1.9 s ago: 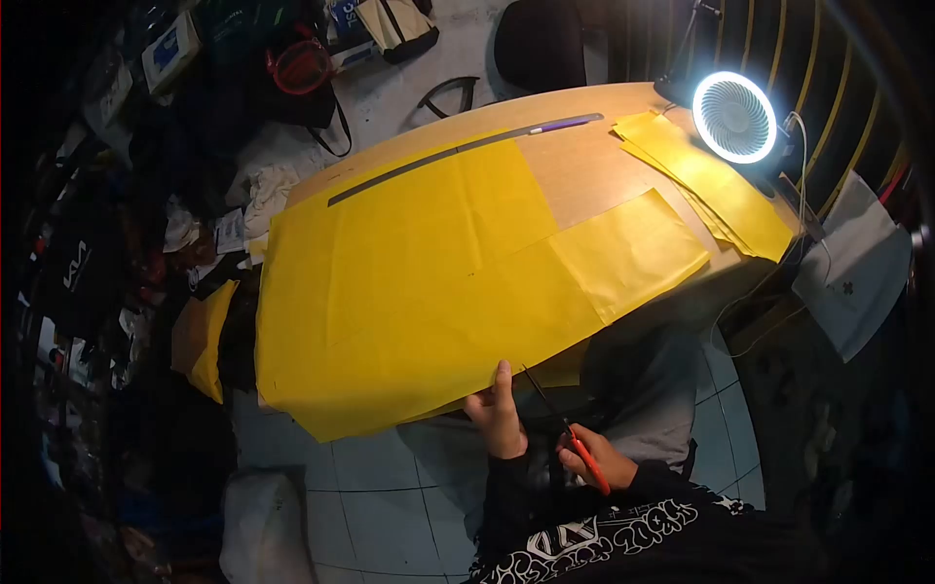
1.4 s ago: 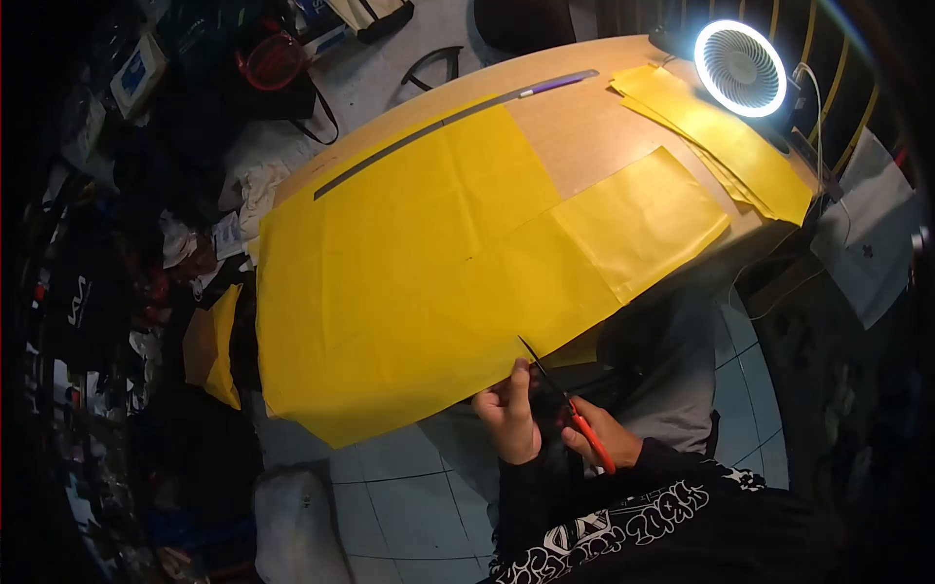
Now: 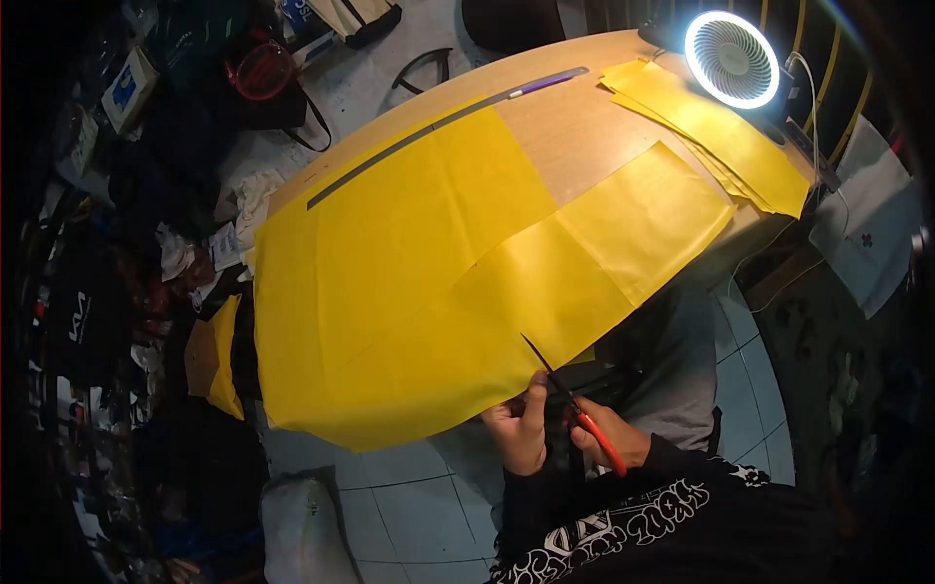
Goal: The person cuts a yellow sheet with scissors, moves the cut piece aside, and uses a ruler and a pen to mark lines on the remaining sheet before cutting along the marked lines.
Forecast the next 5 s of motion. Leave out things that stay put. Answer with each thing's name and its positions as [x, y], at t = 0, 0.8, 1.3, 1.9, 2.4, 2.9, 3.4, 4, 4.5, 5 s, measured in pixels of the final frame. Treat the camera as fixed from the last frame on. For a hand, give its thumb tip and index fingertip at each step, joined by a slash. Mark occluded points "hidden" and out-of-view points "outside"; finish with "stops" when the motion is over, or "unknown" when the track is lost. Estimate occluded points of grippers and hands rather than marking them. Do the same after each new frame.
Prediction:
left hand: [541, 379]/[530, 372] [545, 380]/[534, 377] [546, 381]/[536, 379] [549, 381]/[539, 381] [550, 382]/[542, 384] [544, 385]/[536, 378] [514, 379]/[505, 365] [516, 382]/[506, 370] stops
right hand: [567, 436]/[565, 419] [567, 435]/[573, 427] [568, 429]/[572, 425] [571, 426]/[575, 427] [570, 424]/[579, 428] [568, 423]/[579, 421] [565, 420]/[581, 424] stops

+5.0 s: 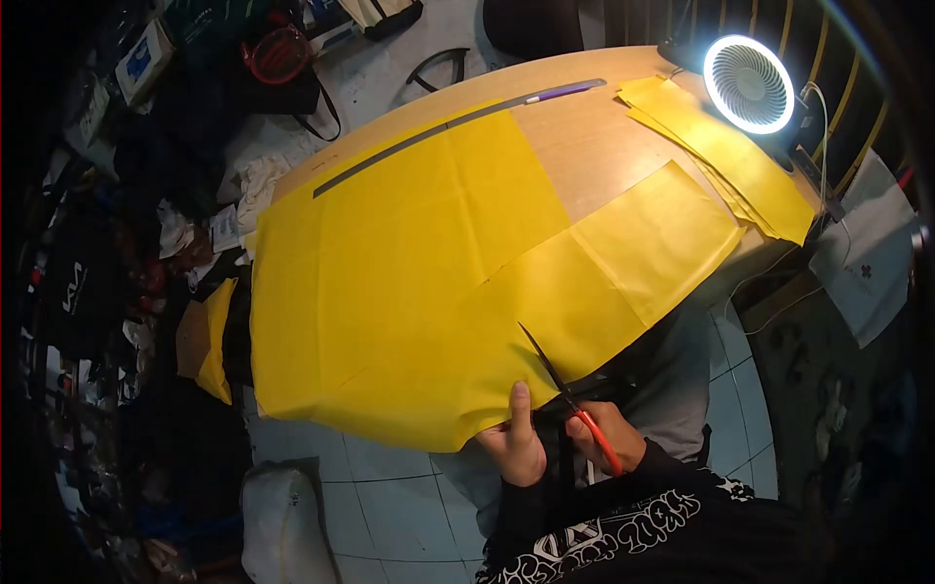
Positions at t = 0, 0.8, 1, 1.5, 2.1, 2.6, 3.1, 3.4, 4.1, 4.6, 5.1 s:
red-handled scissors: [574, 404] [570, 401] [569, 401] [569, 399] [568, 397] [569, 395] [568, 395] [569, 395] [571, 394] [573, 394] [581, 385]
yellow rectangular piece: [438, 369] [438, 370] [440, 370] [441, 370] [444, 371] [446, 372] [450, 374] [452, 375] [459, 378] [469, 384] [486, 389]
left hand: [516, 389]/[499, 374] [518, 393]/[496, 374] [519, 394]/[495, 375] [519, 394]/[495, 377] [521, 397]/[496, 378] [523, 398]/[498, 382] [525, 402]/[501, 384] [528, 404]/[505, 387] [530, 407]/[508, 393] [534, 414]/[511, 397] [536, 510]/[545, 468]
right hand: [567, 422]/[577, 431] [560, 422]/[570, 423] [559, 420]/[566, 418] [564, 413]/[573, 430] [564, 409]/[572, 428] [562, 410]/[570, 426] [558, 414]/[559, 412] [562, 407]/[566, 424] [558, 409]/[563, 409] [564, 411]/[561, 405] [581, 401]/[575, 402]

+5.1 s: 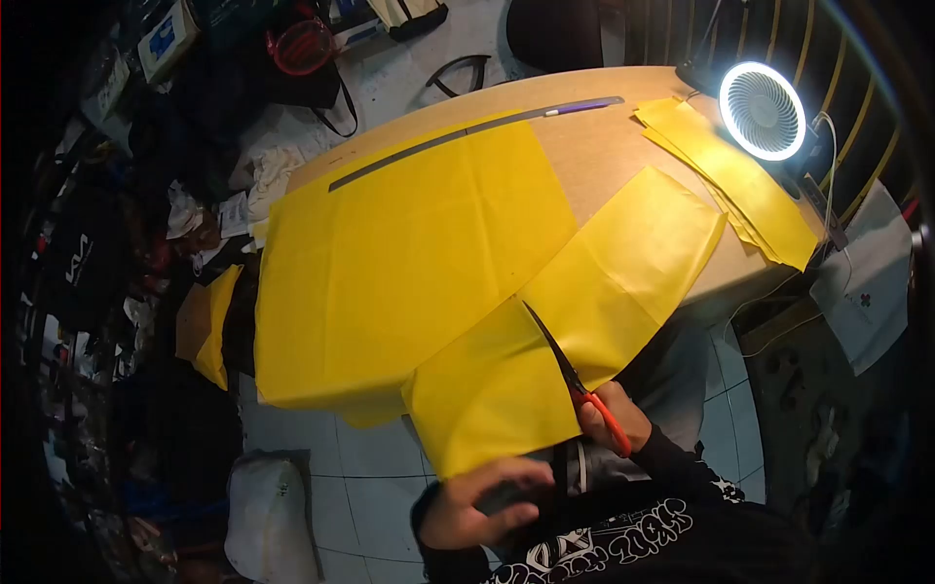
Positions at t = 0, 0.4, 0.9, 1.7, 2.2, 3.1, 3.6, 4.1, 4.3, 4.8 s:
red-handled scissors: [581, 393] [593, 376] [590, 371] [581, 366] [575, 355] [573, 346] [573, 343] [570, 337] [568, 334] [568, 327]
yellow rectangular piece: [489, 390] [524, 385] [521, 380] [515, 364] [520, 363] [527, 362] [530, 364] [528, 361] stops
creased yellow rectangular piece: [625, 274] [640, 257] [618, 251] [606, 245] [609, 241] [611, 239] [611, 238] [609, 237] [608, 235] [615, 243]
left hand: [532, 510]/[543, 469] [496, 352]/[455, 292] [492, 306]/[487, 315] [482, 297]/[478, 311] [495, 296]/[487, 308] [502, 297]/[486, 311] [502, 295]/[488, 311] [503, 289]/[491, 303] stops
right hand: [581, 407]/[575, 409] [582, 391]/[576, 394] [572, 384]/[565, 378] [562, 382]/[552, 373] [565, 385]/[548, 365] [557, 378]/[543, 354] [553, 373]/[540, 351] [553, 379]/[539, 349] [551, 371]/[537, 344] [555, 368]/[540, 348]

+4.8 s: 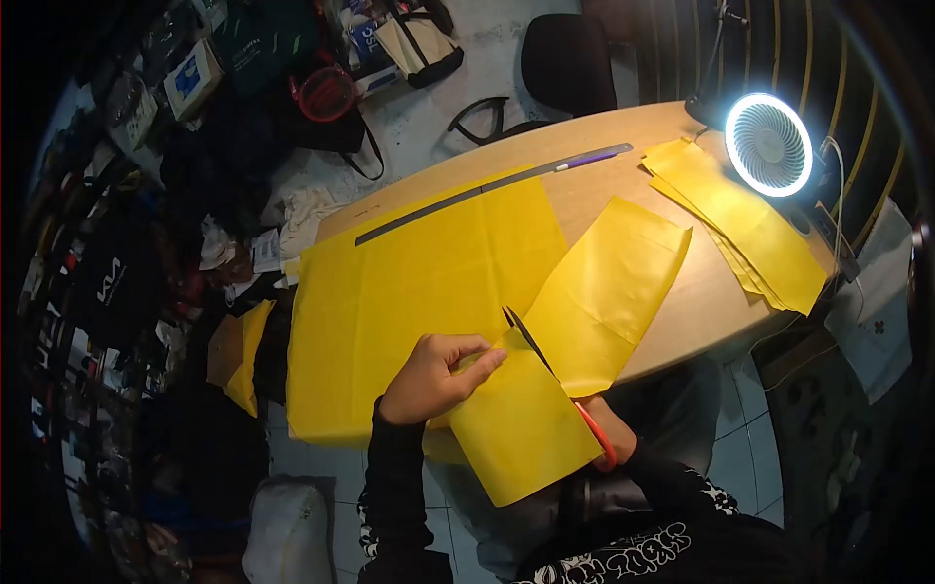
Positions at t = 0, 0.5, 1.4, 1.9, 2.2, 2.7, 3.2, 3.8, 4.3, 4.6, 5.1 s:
red-handled scissors: [564, 388] [568, 376] [695, 390] [689, 391] [688, 388] [694, 394] [714, 406] [726, 423] [721, 421] [722, 420] [698, 340]
yellow rectangular piece: [520, 418] [489, 387] [596, 219] [618, 294] [630, 301] [641, 295] [720, 201] [734, 220] [748, 222] [739, 208] [739, 208]
creased yellow rectangular piece: [608, 295] [608, 295] [608, 295] [608, 295] [608, 295] [628, 308] [705, 213] [728, 228] [742, 229] [742, 224] hidden
left hand: [498, 356]/[488, 367] [459, 316]/[458, 325] [570, 170]/[552, 175] [587, 246]/[571, 236] [607, 269]/[575, 247] [608, 268]/[596, 258] [656, 163]/[651, 154] [687, 187]/[649, 179] [710, 198]/[659, 188] [655, 210]/[607, 164] [524, 300]/[486, 264]
right hand: [550, 424]/[538, 406] [571, 373]/[563, 419] [749, 404]/[692, 440] [739, 391]/[693, 430] [742, 392]/[696, 425] [749, 399]/[706, 430] [768, 407]/[725, 435] [772, 420]/[731, 447] [768, 420]/[728, 447] [758, 421]/[725, 439] [692, 374]/[716, 346]

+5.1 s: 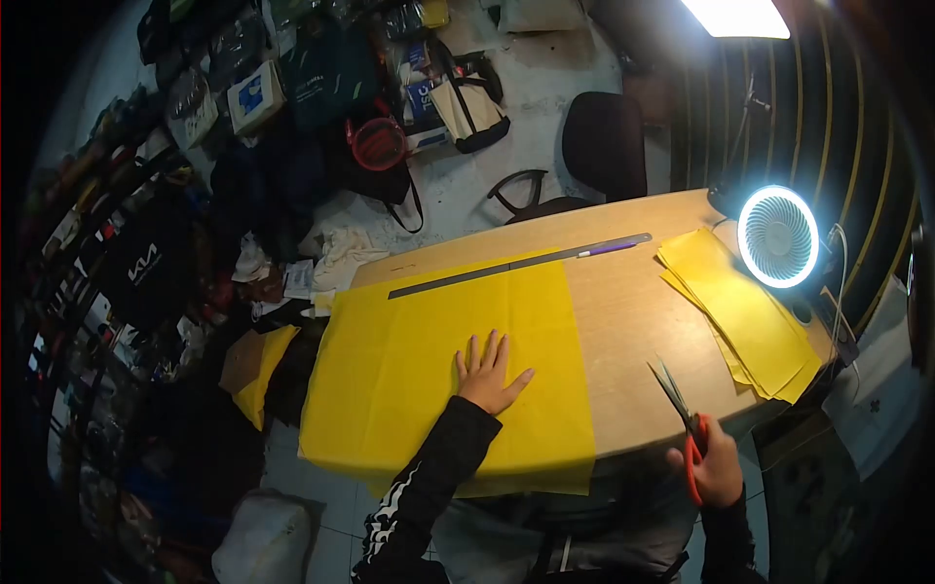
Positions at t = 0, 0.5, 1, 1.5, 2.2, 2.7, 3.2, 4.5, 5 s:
red-handled scissors: [690, 423] [673, 327] stops
long metal ruler: [511, 266] [511, 266] [511, 266] [511, 266] [526, 250] [527, 253] [530, 251] [672, 254] [600, 339]
purple pen: [606, 248] [606, 248] [606, 248] [609, 238] [590, 234] [584, 238] [586, 238] [769, 385] [629, 339]
large yellow sheet: [447, 371] [473, 366] [498, 362] [491, 359] stops
right hand: [665, 454]/[695, 431] [651, 349]/[691, 336] [662, 320]/[683, 312] [603, 240]/[607, 236] [599, 245]/[599, 235] [592, 256]/[599, 244] [593, 255]/[594, 244] [742, 388]/[735, 403] [610, 337]/[611, 351]

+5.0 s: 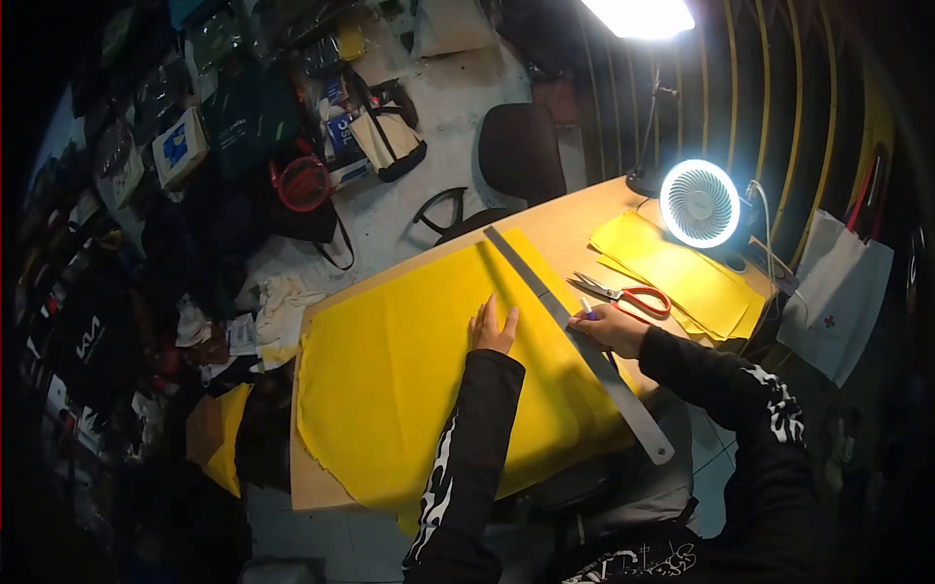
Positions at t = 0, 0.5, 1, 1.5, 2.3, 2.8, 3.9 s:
long metal ruler: [564, 318] [522, 347] [518, 347] [519, 352] [518, 352] [518, 354] hidden
purple pen: [586, 315] [533, 333] [543, 244] [554, 258] [525, 280] stops
left hand: [514, 311]/[494, 298] [521, 339]/[494, 310] [527, 348]/[503, 312] stops
right hand: [568, 320]/[571, 332] [525, 346]/[539, 349] [562, 225]/[543, 250] [551, 251]/[546, 256] [518, 299]/[515, 279] stops

